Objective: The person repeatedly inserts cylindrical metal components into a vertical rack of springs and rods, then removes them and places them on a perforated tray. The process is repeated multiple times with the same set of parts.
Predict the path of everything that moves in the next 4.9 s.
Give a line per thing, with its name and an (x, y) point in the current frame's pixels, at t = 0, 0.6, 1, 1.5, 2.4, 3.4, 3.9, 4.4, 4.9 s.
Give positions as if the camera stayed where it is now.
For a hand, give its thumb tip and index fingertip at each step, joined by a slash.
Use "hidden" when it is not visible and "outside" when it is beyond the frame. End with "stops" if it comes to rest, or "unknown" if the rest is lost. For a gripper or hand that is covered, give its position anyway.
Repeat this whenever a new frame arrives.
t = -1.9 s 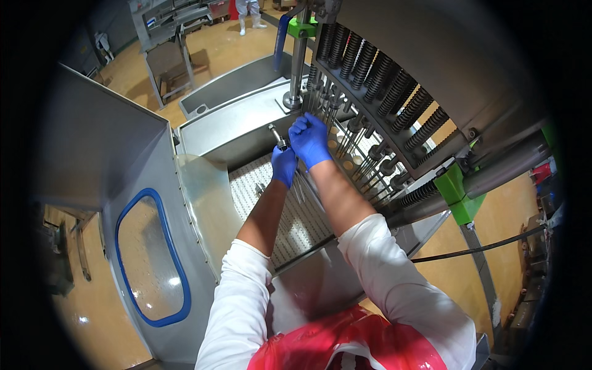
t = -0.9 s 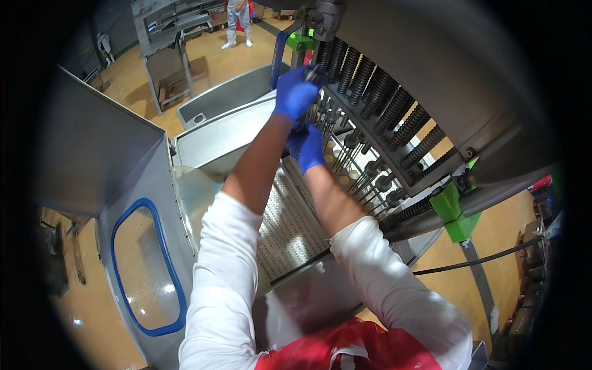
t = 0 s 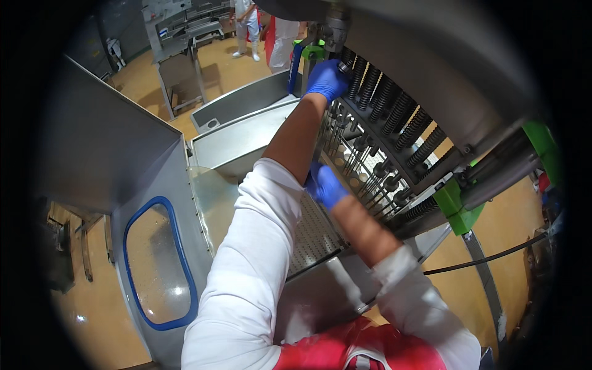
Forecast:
flat metal bar: hidden (371, 274) (370, 273) (370, 273) (371, 275) (361, 215) (362, 189) (363, 167) (357, 269)
metal injector needle assembly: (343, 68) (321, 132) (334, 132) (338, 131) (337, 131) (343, 136) stops
left hand: (348, 74)/(341, 69) (327, 131)/(325, 124) (341, 141)/(337, 129) (343, 138)/(336, 127) (341, 140)/(335, 123) (350, 145)/(342, 143) (348, 145)/(340, 146) (347, 151)/(341, 148) (348, 142)/(341, 140)
right hand: (309, 159)/(298, 159) (381, 283)/(383, 272) (379, 284)/(383, 272) (380, 283)/(384, 273) (373, 287)/(382, 272) (376, 231)/(377, 223) (358, 151)/(362, 135) (366, 190)/(367, 183) (369, 261)/(371, 249)

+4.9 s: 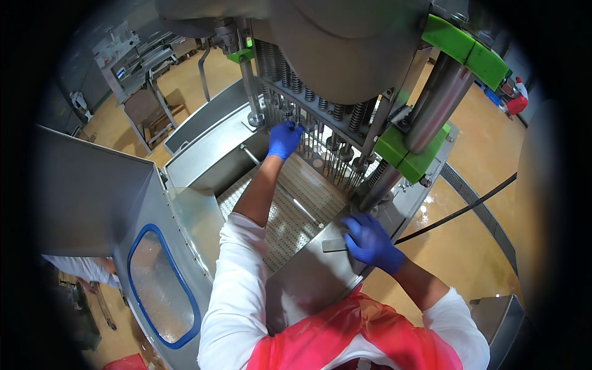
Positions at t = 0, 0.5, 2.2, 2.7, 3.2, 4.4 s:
flat metal bar: (337, 245) hidden (331, 243) (320, 217) hidden (350, 255)
left hand: (301, 128)/(295, 129) (290, 123)/(290, 128) (290, 71)/(292, 69) (303, 68)/(292, 58) (301, 74)/(291, 65) (252, 206)/(248, 210)
right hand: (347, 235)/(346, 222) (288, 135)/(293, 128) (339, 241)/(332, 229) (337, 225)/(338, 222) (282, 138)/(284, 144) (369, 256)/(358, 245)

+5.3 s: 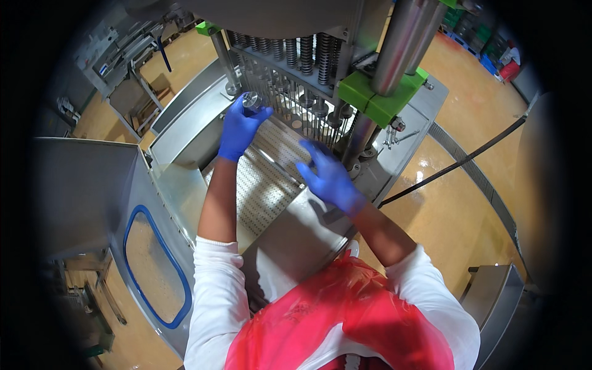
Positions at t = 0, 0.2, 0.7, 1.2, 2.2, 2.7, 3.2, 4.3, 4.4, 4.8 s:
flat metal bar: (333, 216) (333, 216) (337, 216) (337, 215) (336, 219) (350, 226) (275, 119) (325, 211) hidden hidden
metal injector needle assembly: (253, 103) (262, 102) (277, 101) (282, 96) (287, 100) (291, 100) hidden (293, 99) (292, 100) (292, 110)
left hand: (271, 111)/(263, 101) (279, 106)/(271, 96) (289, 107)/(280, 97) (293, 102)/(281, 91) (297, 107)/(291, 110) (298, 108)/(295, 104) (302, 109)/(298, 105) (300, 105)/(290, 107) (297, 106)/(287, 108) (293, 100)/(291, 103)
right hand: (301, 165)/(303, 144) (337, 201)/(337, 183) (347, 211)/(348, 195) (346, 211)/(348, 193) (345, 217)/(342, 206) (359, 219)/(355, 213) (293, 139)/(288, 114) (315, 182)/(311, 171) (288, 149)/(286, 138) (275, 111)/(288, 99)

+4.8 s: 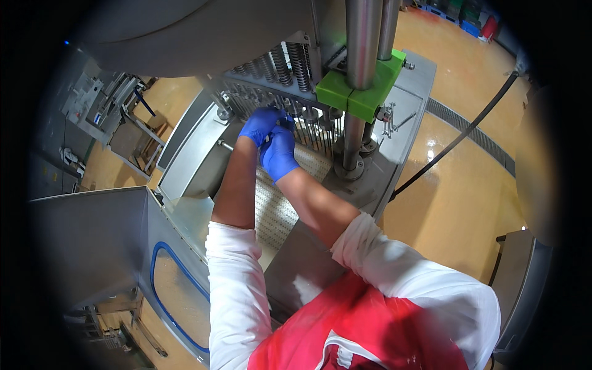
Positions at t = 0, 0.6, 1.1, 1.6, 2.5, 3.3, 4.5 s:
flat metal bar: hidden hidden hidden hidden (311, 163) (348, 195) (347, 189)
metal injector needle assembly: (287, 121) (286, 117) (277, 114) (282, 113) (285, 113) (284, 111) (251, 116)
left hand: (285, 111)/(284, 115) (275, 112)/(277, 115) (275, 61)/(267, 54) (272, 68)/(268, 61) (289, 121)/(285, 119) (292, 115)/(284, 122) (262, 117)/(252, 107)
right hand: (270, 126)/(281, 112) (272, 123)/(281, 111) (271, 122)/(279, 114) (277, 134)/(287, 117) (325, 171)/(323, 162) (361, 204)/(360, 194) (360, 200)/(359, 190)

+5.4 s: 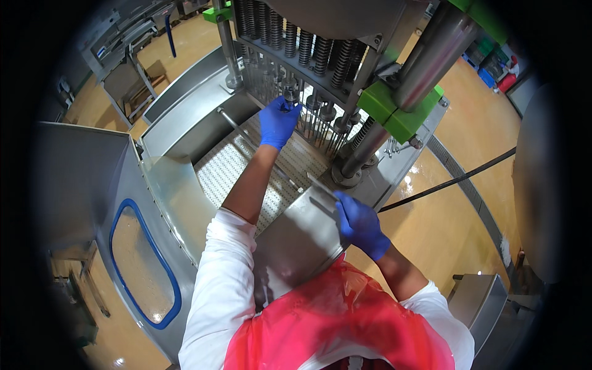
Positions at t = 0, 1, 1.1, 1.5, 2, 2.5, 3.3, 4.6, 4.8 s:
flat metal bar: (325, 189) (327, 209) (326, 208) hidden hidden hidden hidden (303, 77) (312, 120)
metal injector needle assembly: (290, 97) (298, 103) (298, 99) (289, 104) (295, 102) (288, 91) (292, 98) (304, 101) (306, 104)
left hand: (301, 104)/(293, 105) (303, 109)/(296, 110) (304, 107)/(296, 107) (286, 106)/(284, 105) (287, 93)/(293, 100) (291, 61)/(286, 58) (304, 58)/(301, 49) (305, 106)/(301, 104) (304, 112)/(300, 109)
right hand: (339, 207)/(338, 194) (344, 210)/(342, 194) (340, 205)/(338, 188) (283, 121)/(291, 110) (278, 103)/(290, 95) (281, 99)/(291, 97) (282, 108)/(292, 102) (304, 112)/(308, 102) (313, 130)/(317, 130)

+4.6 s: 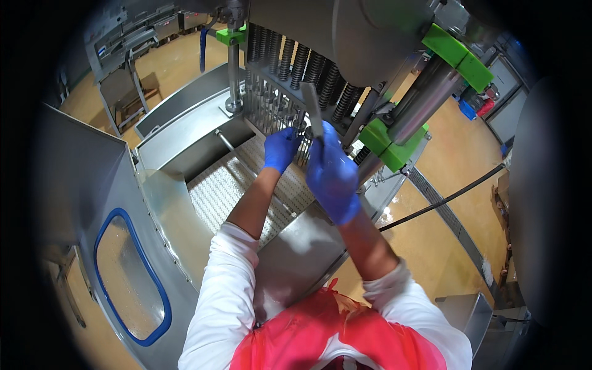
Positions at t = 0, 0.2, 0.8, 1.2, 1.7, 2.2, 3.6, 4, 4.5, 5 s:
flat metal bar: (313, 111) (311, 150) (331, 219) (333, 216) (333, 217) (334, 219) (301, 113) (322, 197) (297, 121) (312, 148)
metal injector needle assembly: (302, 132) (302, 135) (283, 124) (259, 134) (279, 132) (284, 131) (295, 130) (294, 130) (292, 133) (290, 134)
left hand: (302, 136)/(298, 134) (301, 143)/(296, 140) (286, 126)/(281, 131) (262, 119)/(255, 116) (286, 137)/(282, 121) (291, 137)/(289, 120) (299, 135)/(292, 135) (300, 138)/(291, 139) stops
right hand: (310, 143)/(314, 134) (312, 160)/(314, 160) (338, 235)/(339, 224) (338, 233)/(339, 223) (338, 234)/(341, 223) (338, 234)/(340, 222) (308, 147)/(310, 132) (328, 219)/(326, 206) (311, 166)/(314, 145) (321, 182)/(322, 165)

